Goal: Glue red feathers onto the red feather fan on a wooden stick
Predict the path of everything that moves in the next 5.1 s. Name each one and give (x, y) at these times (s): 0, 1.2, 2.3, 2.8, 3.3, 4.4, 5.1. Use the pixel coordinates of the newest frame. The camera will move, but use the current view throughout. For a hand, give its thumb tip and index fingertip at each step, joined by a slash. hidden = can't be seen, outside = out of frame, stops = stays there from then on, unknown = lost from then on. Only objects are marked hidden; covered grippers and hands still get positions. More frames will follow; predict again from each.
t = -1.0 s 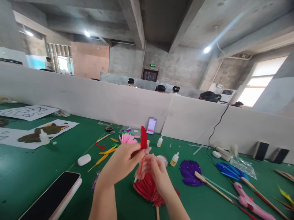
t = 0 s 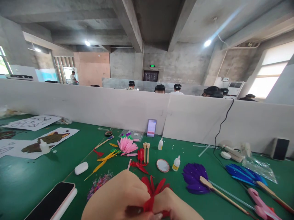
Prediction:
single red feather: (149, 205) (165, 178) (158, 155) (160, 151) (157, 146) (165, 155) (167, 157)
left hand: (157, 213)/outside (178, 184)/(172, 198) (168, 163)/(158, 178) (172, 160)/(160, 175) (168, 154)/(159, 170) (173, 169)/(162, 182) (174, 170)/(166, 183)
right hand: outside (173, 198)/(168, 208) (164, 186)/(161, 184) (163, 186)/(158, 174) (163, 187)/(157, 174) (164, 185)/(157, 192) (163, 188)/(161, 193)

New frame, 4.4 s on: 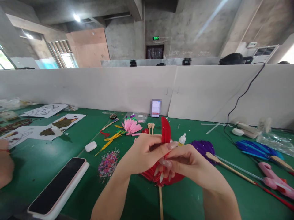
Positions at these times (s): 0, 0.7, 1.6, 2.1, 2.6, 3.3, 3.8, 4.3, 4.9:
single red feather: (166, 133) (168, 134) (159, 126) (159, 126) (158, 128) (159, 126) (160, 124) (161, 124) (157, 124)
left hand: (175, 147)/(162, 160) (176, 148)/(166, 160) (170, 135)/(159, 150) (168, 134)/(158, 150) (169, 133)/(160, 148) (172, 132)/(159, 148) (173, 133)/(159, 150) (174, 133)/(162, 149) (170, 132)/(162, 149)
right hand: (163, 163)/(156, 169) (162, 166)/(160, 170) (161, 166)/(157, 157) (165, 146)/(160, 149) (166, 144)/(165, 155) (166, 145)/(167, 160) (166, 150)/(166, 164) (169, 153)/(170, 170) (170, 153)/(166, 164)

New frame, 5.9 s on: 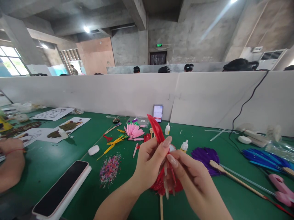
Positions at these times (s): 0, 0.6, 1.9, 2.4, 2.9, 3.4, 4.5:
single red feather: (157, 130) (154, 130) (157, 130) (186, 136) (163, 146) (169, 146) (163, 149)
left hand: (168, 139)/(162, 157) (167, 139)/(158, 157) (169, 138)/(162, 157) (122, 152)/(125, 159) (88, 178)/(87, 186) (98, 174)/(95, 185) (92, 182)/(88, 198)
right hand: (168, 158)/(169, 177) (170, 161)/(169, 176) (168, 157)/(168, 172) (180, 160)/(179, 168) (163, 174)/(165, 183) (170, 176)/(169, 185) (164, 180)/(164, 188)

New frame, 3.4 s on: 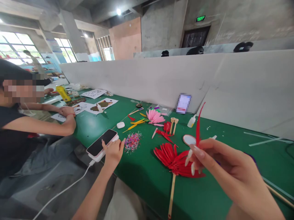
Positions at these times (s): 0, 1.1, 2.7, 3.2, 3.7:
single red feather: (198, 125) (191, 128) hidden hidden hidden
left hand: (124, 141)/(121, 148) (120, 145)/(116, 154) (111, 149)/(108, 159) (101, 137)/(94, 132) (109, 139)/(104, 131)
right hand: (194, 150)/(191, 158) (187, 152)/(185, 159) unknown

